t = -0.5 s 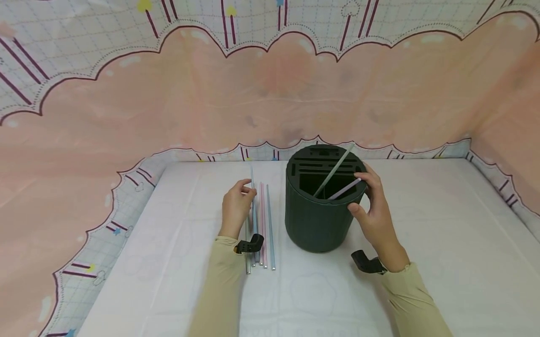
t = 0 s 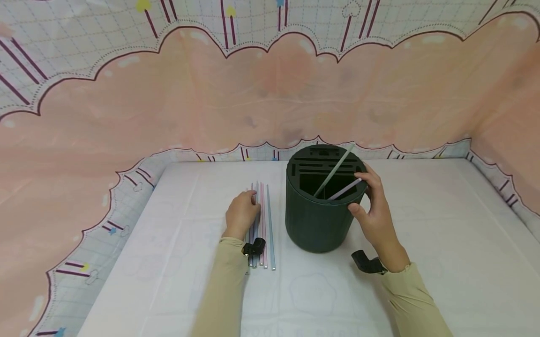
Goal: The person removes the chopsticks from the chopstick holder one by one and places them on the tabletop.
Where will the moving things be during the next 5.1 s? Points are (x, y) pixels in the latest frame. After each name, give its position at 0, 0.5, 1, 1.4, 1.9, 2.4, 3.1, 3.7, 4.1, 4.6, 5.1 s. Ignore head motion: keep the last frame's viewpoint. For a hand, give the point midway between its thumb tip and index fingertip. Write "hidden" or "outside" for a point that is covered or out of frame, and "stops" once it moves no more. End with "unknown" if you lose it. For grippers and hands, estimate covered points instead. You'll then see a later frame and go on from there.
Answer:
light purple chopstick: (344, 190) (344, 190) (344, 190) (344, 190) (344, 190) (321, 185) (253, 173) (237, 180) (237, 202) (239, 219) (241, 225)
left hand: (252, 199) (259, 189) (277, 174) (313, 189) (331, 202) (319, 196) (255, 171) (233, 167) (234, 183) (234, 200) (236, 202)

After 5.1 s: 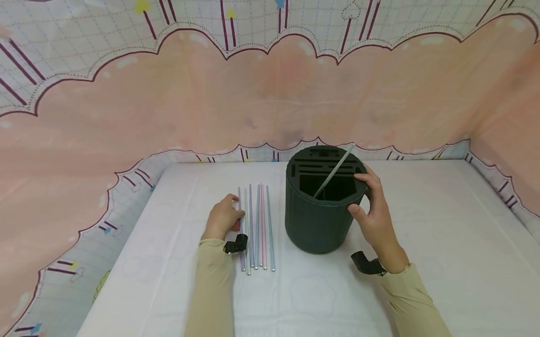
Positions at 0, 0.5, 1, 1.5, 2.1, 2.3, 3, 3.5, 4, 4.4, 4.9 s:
light green chopstick: (331, 175) (331, 175) (331, 175) (331, 175) (331, 175) (334, 176) (309, 182) (225, 179) (233, 193) (226, 211) (234, 229)
left hand: (235, 205) (248, 189) (271, 183) (314, 184) (332, 185) (332, 186) (312, 188) (220, 170) (228, 171) (223, 188) (230, 202)

